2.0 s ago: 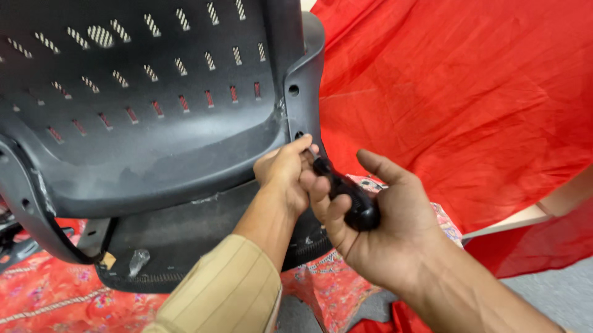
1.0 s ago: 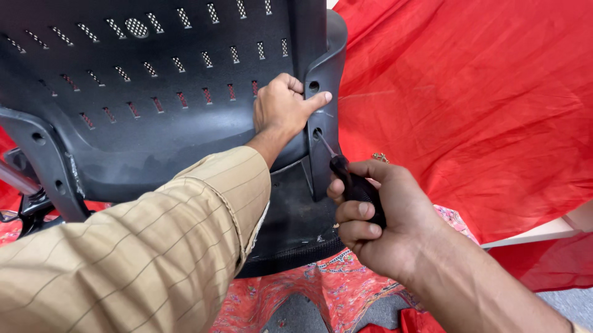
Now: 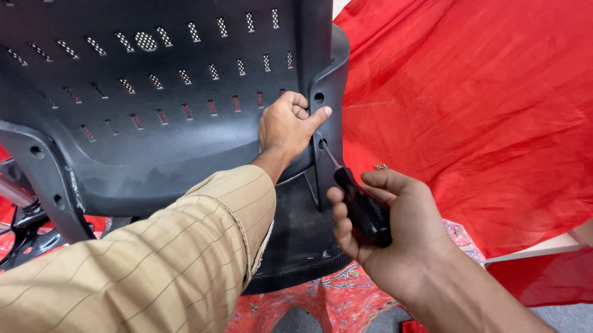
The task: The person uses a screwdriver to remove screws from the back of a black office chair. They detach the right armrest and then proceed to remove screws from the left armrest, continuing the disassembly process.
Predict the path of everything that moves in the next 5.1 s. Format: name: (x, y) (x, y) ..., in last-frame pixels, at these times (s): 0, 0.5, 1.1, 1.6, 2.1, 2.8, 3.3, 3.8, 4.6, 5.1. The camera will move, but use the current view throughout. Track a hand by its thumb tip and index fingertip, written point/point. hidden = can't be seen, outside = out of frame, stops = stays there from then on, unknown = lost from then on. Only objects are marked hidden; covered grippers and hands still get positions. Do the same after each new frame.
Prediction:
black-handled screwdriver: (357, 199) (363, 180) (354, 190) (355, 193) (353, 194) (345, 190) (352, 203) (349, 200) (361, 191) (352, 189)
left hand: (328, 113)/(305, 109) (327, 112)/(302, 100) (330, 117)/(324, 55) (337, 99)/(324, 68) (343, 107)/(322, 55) (344, 116)/(325, 65) (347, 115)/(333, 60) (323, 140)/(309, 101) (317, 159)/(308, 115) (318, 169)/(311, 114)
right hand: (370, 176)/(349, 186) (383, 171)/(356, 183) (362, 177)/(347, 190) (359, 176)/(351, 188) (363, 181)/(356, 195) (341, 202)/(344, 185) (363, 187)/(350, 185) (358, 189)/(347, 202) (384, 176)/(345, 181) (350, 208)/(351, 181)

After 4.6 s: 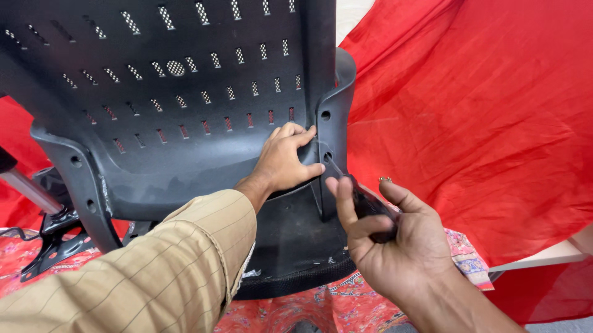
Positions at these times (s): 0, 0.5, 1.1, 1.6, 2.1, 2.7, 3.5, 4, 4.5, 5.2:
black-handled screwdriver: (361, 200) (354, 198) (366, 195) (360, 195) (366, 201) (360, 194) (359, 183) (370, 197) (369, 187) (369, 196)
right hand: (383, 186)/(347, 190) (352, 216)/(353, 190) (389, 186)/(360, 201) (362, 208)/(366, 196) (383, 190)/(358, 198) (369, 207)/(371, 183) (369, 192)/(368, 187) (401, 180)/(367, 190) (376, 176)/(366, 186) (397, 181)/(368, 185)

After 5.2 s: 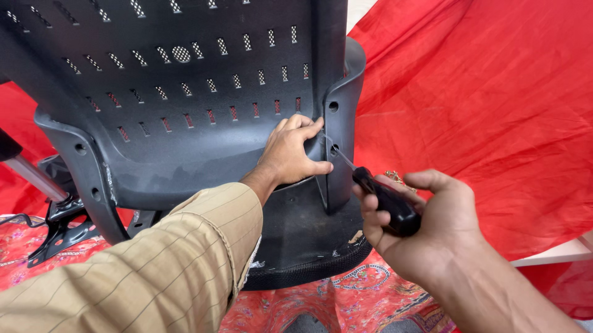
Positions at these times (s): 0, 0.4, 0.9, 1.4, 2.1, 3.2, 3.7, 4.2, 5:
black-handled screwdriver: (376, 190) (378, 183) (362, 187) (379, 182) (357, 178) (363, 179) (375, 185) (365, 182) (363, 179)
right hand: (406, 174)/(375, 178) (395, 174)/(377, 185) (357, 194)/(361, 174) (397, 165)/(368, 174) (360, 196)/(368, 170) (372, 184)/(373, 172) (386, 178)/(381, 195) (377, 193)/(365, 180) (378, 203)/(367, 177)

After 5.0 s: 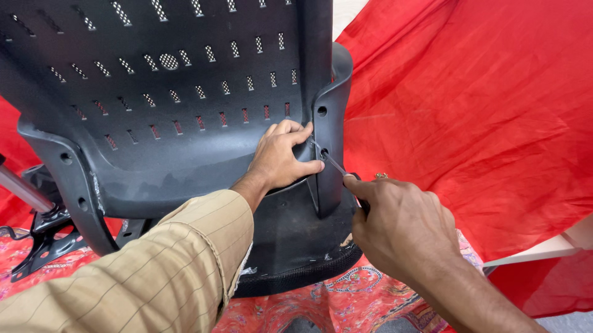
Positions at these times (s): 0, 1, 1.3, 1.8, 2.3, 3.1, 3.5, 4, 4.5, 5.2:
black-handled screwdriver: (353, 181) (351, 177) (354, 181) (366, 187) (354, 189) (353, 179) (358, 182) (368, 183) (352, 184) (372, 174)
right hand: (368, 204)/(357, 179) (368, 185)/(364, 188) (364, 184)/(367, 174) (382, 176)/(368, 190) (359, 209)/(360, 179) (362, 191)/(354, 187) (372, 178)/(355, 173) (387, 173)/(369, 187) (356, 201)/(356, 182) (390, 155)/(383, 180)

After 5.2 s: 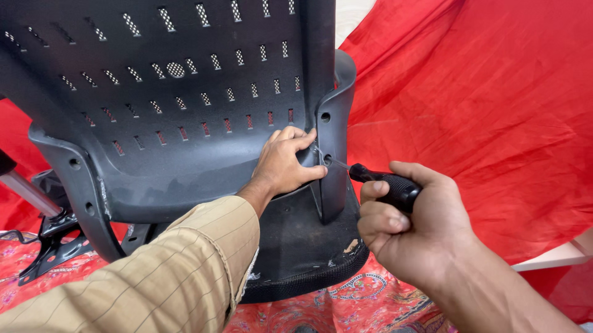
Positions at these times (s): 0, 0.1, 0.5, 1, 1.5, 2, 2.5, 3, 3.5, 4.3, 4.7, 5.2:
black-handled screwdriver: (375, 180) (371, 183) (356, 190) (367, 192) (360, 189) (369, 193) (357, 193) (377, 187) (356, 186) (371, 196) (359, 194) (355, 191)
right hand: (392, 162)/(386, 186) (382, 172)/(384, 190) (348, 208)/(348, 182) (383, 182)/(367, 196) (367, 196)/(372, 192) (371, 167)/(337, 182) (362, 199)/(354, 189) (400, 176)/(361, 183) (361, 202)/(359, 187) (388, 179)/(361, 191) (372, 193)/(368, 207) (363, 202)/(351, 194)

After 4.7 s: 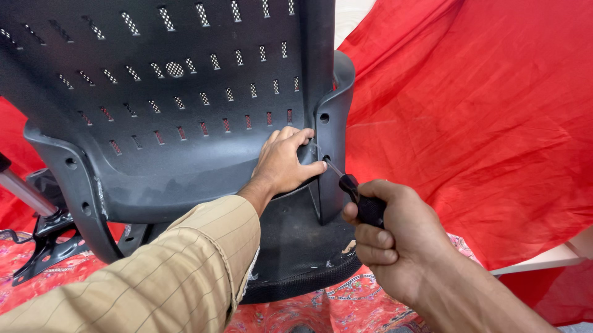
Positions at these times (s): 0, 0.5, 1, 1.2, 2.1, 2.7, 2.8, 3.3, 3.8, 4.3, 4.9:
black-handled screwdriver: (359, 194) (354, 191) (363, 193) (356, 188) (371, 190) (350, 188) (362, 195) (366, 189) (355, 194) (362, 201) (372, 190)
left hand: (322, 168)/(311, 135) (322, 166)/(311, 134) (319, 168)/(311, 133) (320, 170)/(312, 134) (325, 176)/(311, 134) (325, 175)/(311, 133) (325, 174)/(313, 133) (325, 175)/(312, 134) (324, 175)/(312, 136) (326, 175)/(312, 133) (316, 205)/(309, 129)
right hand: (372, 193)/(368, 207) (363, 202)/(350, 194) (379, 191)/(365, 201) (351, 196)/(346, 185) (386, 179)/(377, 198) (361, 203)/(366, 194) (372, 182)/(359, 186) (392, 177)/(367, 184) (352, 218)/(343, 188) (364, 176)/(336, 189) (388, 210)/(368, 178)

